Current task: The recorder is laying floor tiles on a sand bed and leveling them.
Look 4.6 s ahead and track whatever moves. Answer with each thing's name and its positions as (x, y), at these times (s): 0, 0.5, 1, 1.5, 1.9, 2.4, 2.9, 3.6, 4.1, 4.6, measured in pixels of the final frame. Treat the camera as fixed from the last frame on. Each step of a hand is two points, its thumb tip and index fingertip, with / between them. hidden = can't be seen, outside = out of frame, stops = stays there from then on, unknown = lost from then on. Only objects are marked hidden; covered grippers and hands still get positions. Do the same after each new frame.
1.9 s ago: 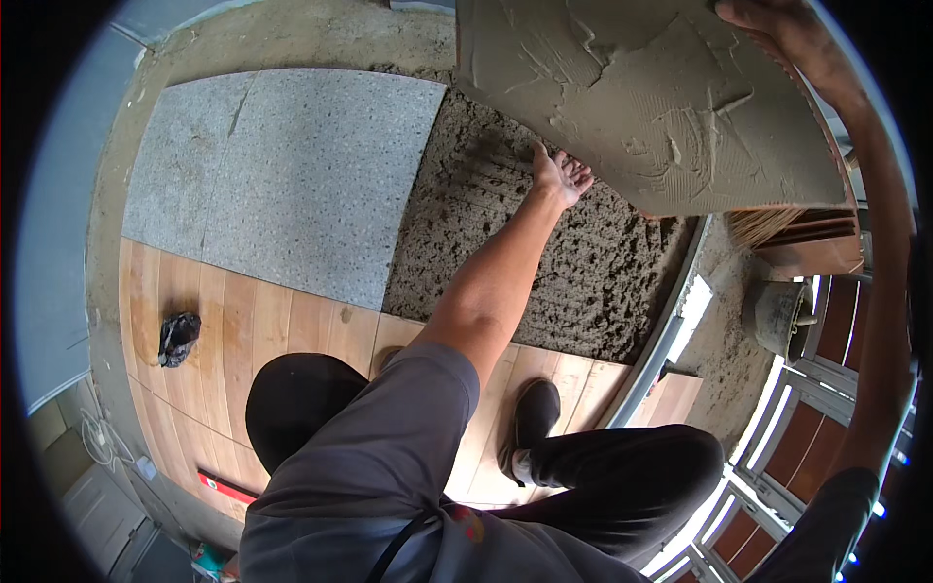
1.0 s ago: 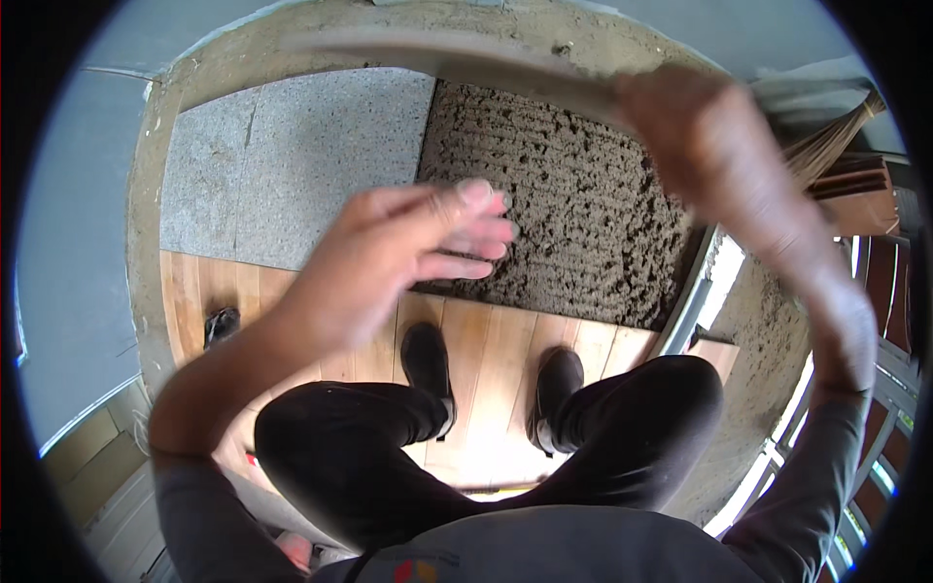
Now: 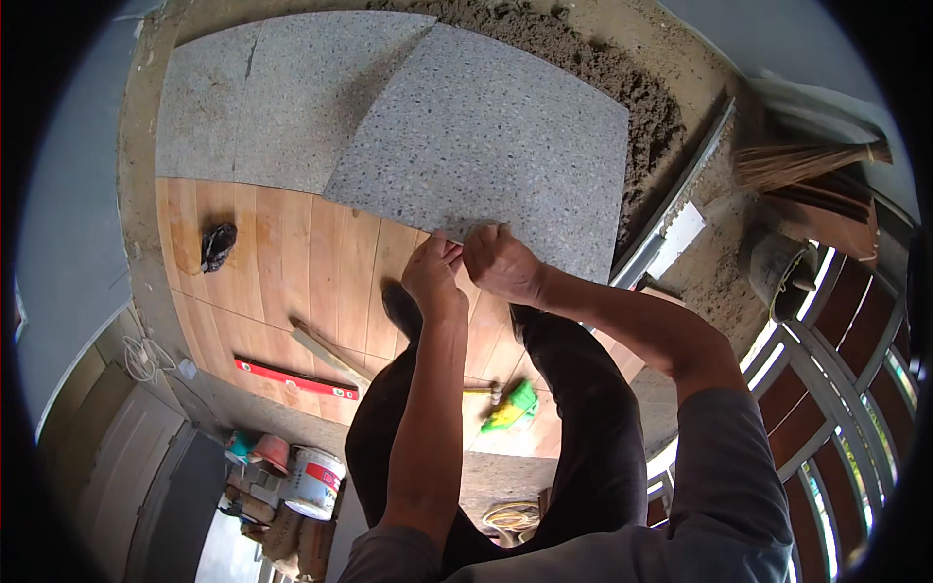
grey speckled floor tile: (488, 138) (484, 148) (486, 140) (493, 132) (517, 128) (516, 123) (518, 128) (506, 117) stops
left hand: (436, 233)/(443, 232) (434, 242)/(438, 243) (439, 237)/(443, 236) (447, 231)/(450, 228) (465, 220)/(470, 222) (469, 216)/(473, 220) (465, 215)/(471, 219) (441, 170)/(400, 157) (451, 169)/(400, 147) (459, 153)/(407, 126)
right hand: (484, 265)/(489, 253) (542, 57)/(547, 59) (534, 37)/(548, 40) (533, 21)/(553, 12) (536, 10)/(560, 7) (532, 8)/(558, 7) (533, 11)/(556, 7) (529, 20)/(558, 9) (526, 24)/(557, 29) (523, 25)/(544, 19)

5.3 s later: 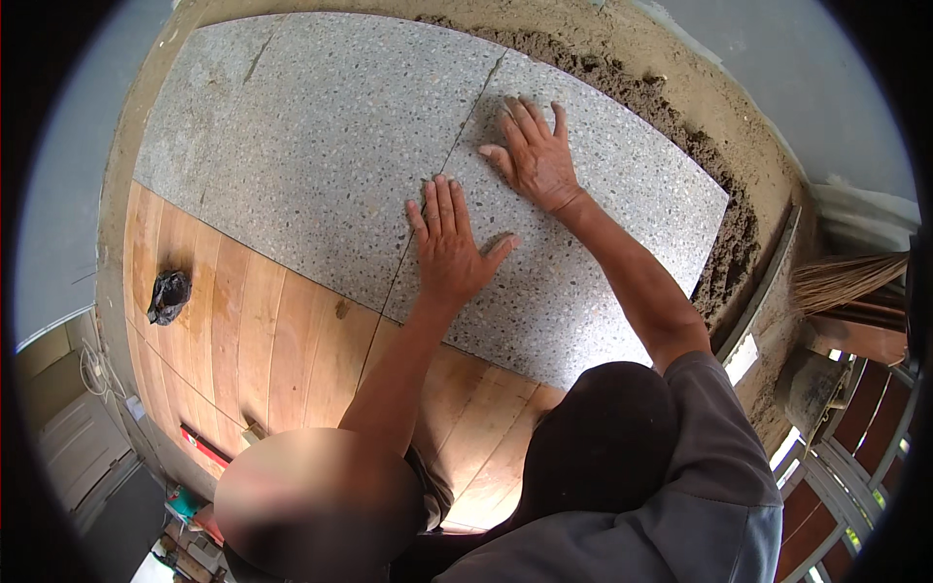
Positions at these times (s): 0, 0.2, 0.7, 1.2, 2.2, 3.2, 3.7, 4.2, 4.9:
right hand: (485, 146)/(503, 110) (482, 152)/(502, 114) (608, 110)/(628, 98) (610, 115)/(629, 103) (569, 147)/(588, 103) (521, 84)/(545, 47) (500, 94)/(521, 57) (430, 83)/(451, 43) (610, 217)/(634, 178)

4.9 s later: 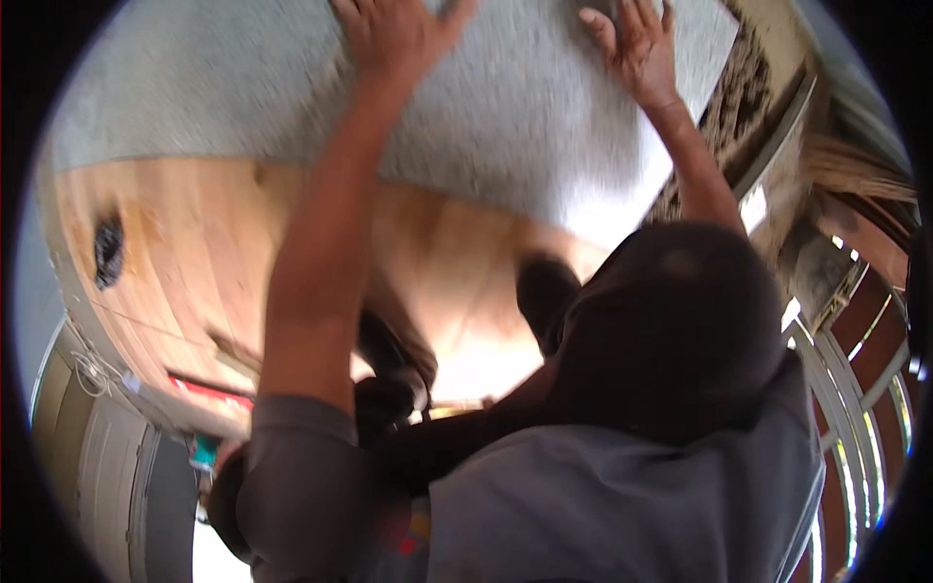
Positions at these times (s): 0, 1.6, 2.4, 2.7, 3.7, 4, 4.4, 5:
left hand: outside (568, 191)/(564, 116) (540, 155)/(498, 92) (543, 156)/(498, 93) outside unknown
right hand: (590, 17)/outside (572, 85)/(601, 36) (500, 98)/(499, 42) (482, 66)/(488, 10) outside outside outside unknown

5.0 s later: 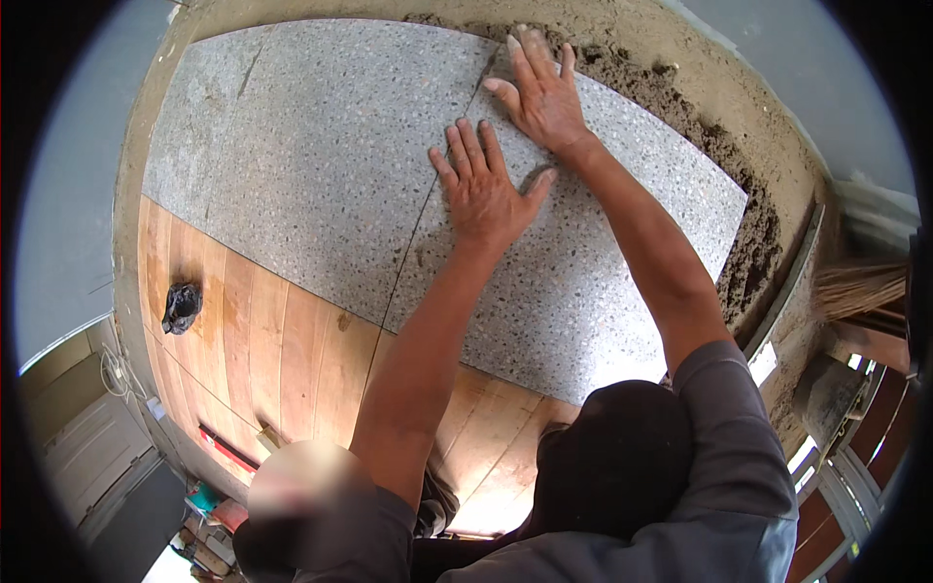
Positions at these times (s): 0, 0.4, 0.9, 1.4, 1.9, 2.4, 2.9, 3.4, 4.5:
left hand: (548, 176)/(481, 124) (551, 178)/(482, 124) (585, 220)/(539, 158) (635, 349)/(630, 289) (637, 339)/(636, 283) (591, 406)/(613, 333) (588, 403)/(609, 329) (588, 386)/(596, 319) (553, 330)/(542, 287)
right hand: (487, 79)/(507, 32) (635, 194)/(668, 156) (645, 217)/(675, 189) (659, 216)/(693, 179) (702, 244)/(733, 213) (617, 324)/(647, 286) (616, 323)/(641, 284) (612, 302)/(635, 266) (622, 375)/(645, 330)

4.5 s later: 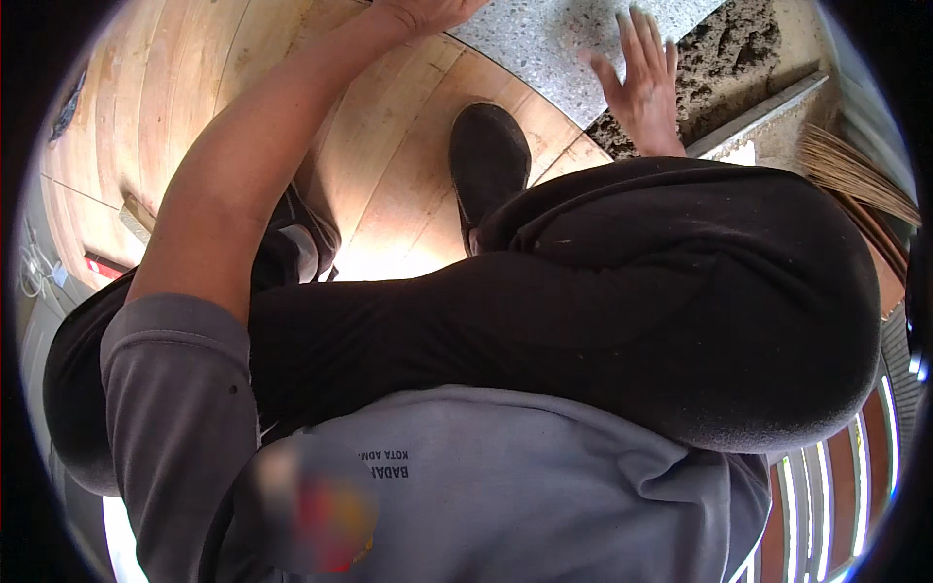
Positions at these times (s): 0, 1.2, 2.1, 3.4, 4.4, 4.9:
right hand: (582, 58)/(619, 10) (562, 51)/(594, 4) outside (525, 40)/outside outside outside

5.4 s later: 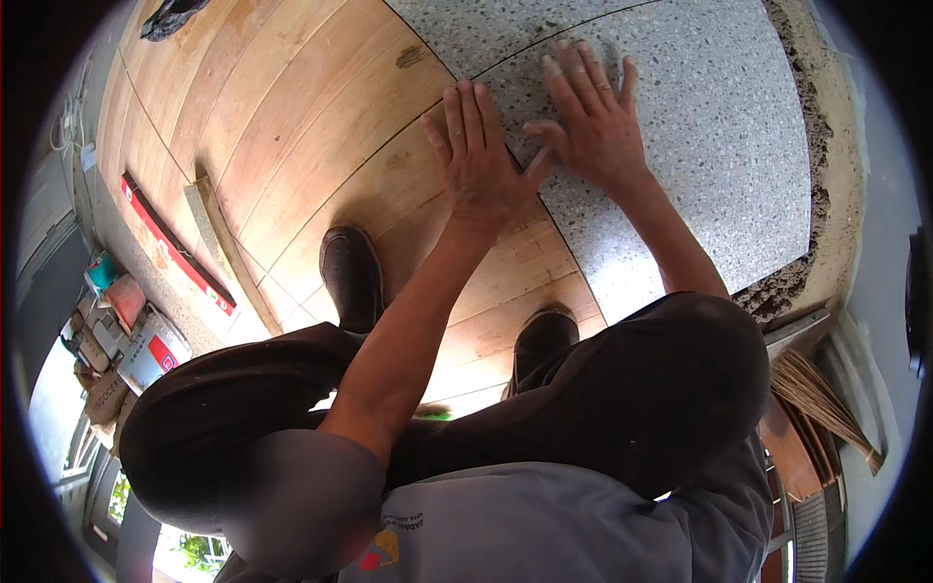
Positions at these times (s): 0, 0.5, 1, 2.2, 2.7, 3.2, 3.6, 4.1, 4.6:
left hand: (553, 155)/(477, 88) (557, 170)/(475, 93) (558, 173)/(475, 92) (653, 248)/(676, 186) (651, 241)/(676, 188) (649, 239)/(673, 185) (670, 224)/(687, 165) (689, 173)/(691, 98) (672, 68)/(649, 5)
right hand: (534, 124)/(549, 62) (508, 127)/(525, 47) (541, 111)/(582, 33) (624, 248)/(684, 213) (612, 336)/(627, 337) (609, 330)/(620, 331) (684, 238)/(726, 222) (728, 97)/(773, 80) (708, 85)/(752, 70)

